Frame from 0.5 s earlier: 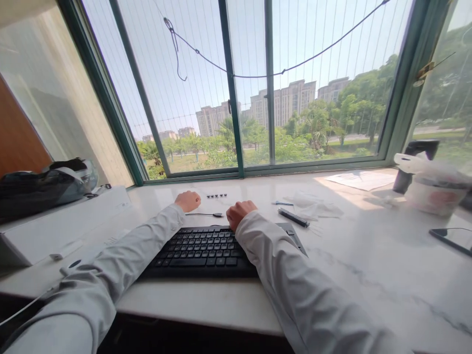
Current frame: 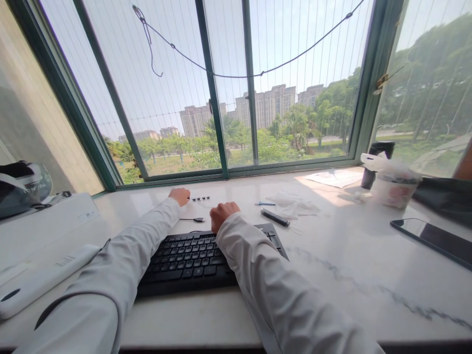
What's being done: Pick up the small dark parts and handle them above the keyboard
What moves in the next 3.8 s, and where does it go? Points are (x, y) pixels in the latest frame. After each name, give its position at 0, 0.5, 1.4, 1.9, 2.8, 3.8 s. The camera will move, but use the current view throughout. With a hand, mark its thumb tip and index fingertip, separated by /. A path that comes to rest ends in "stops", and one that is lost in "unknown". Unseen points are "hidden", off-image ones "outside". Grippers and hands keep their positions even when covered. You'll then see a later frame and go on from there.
small black keycap: (189, 200) (197, 201) (203, 227) (204, 232) (204, 235) (203, 238)
left hand: (190, 200)/(189, 200) (199, 205)/(201, 202) (200, 230)/(203, 226) (201, 233)/(204, 231) (198, 236)/(202, 233) (194, 239)/(203, 238)

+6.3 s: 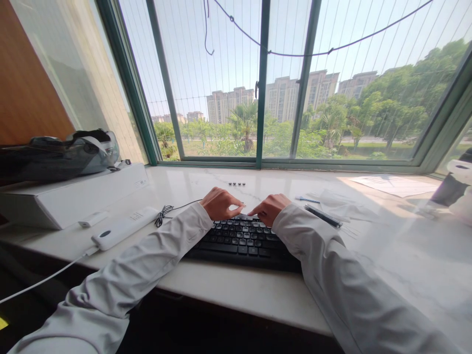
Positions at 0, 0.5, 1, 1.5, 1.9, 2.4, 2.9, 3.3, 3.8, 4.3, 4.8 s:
left hand: (241, 207)/(244, 206) (241, 206)/(243, 205) (240, 205)/(242, 205) (240, 205)/(242, 205) (242, 207)/(244, 207) (239, 198)/(239, 197) (231, 190)/(229, 191) (206, 190)/(204, 191) (209, 192)/(206, 194) stops
right hand: (260, 215)/(251, 215) (253, 215)/(252, 210) (251, 218)/(252, 215) (251, 219)/(251, 216) (253, 219)/(252, 217) (253, 219)/(249, 216) (255, 213)/(252, 212) (258, 209)/(258, 209) (249, 221)/(249, 215) stops

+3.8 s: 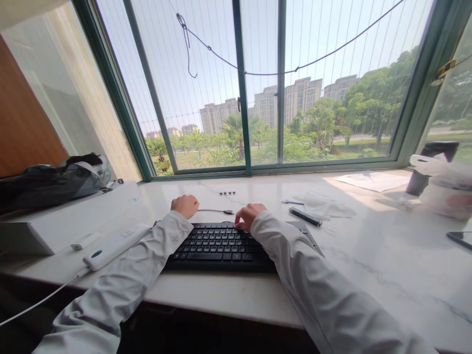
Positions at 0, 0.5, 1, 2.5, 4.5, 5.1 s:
left hand: (198, 204)/(197, 206) (198, 204)/(197, 206) (199, 204)/(199, 206) (187, 199)/(185, 200) (198, 204)/(194, 208) (224, 196)/(222, 195)
right hand: (235, 228)/(237, 223) (236, 225)/(237, 221) (236, 225)/(238, 221) (235, 225)/(238, 222) (256, 213)/(256, 209) unknown

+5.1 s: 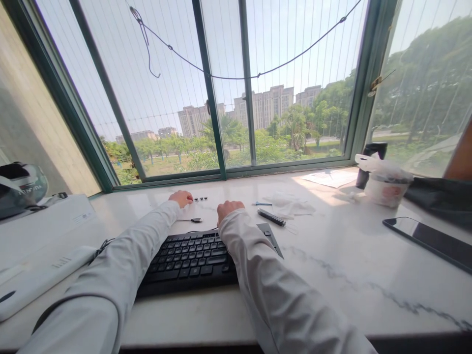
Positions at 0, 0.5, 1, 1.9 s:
small black keycap: (192, 200) (199, 199) (194, 215) (202, 235)
left hand: (195, 203)/(193, 201) (203, 202)/(202, 197) (201, 220)/(200, 211) (202, 234)/(205, 232)

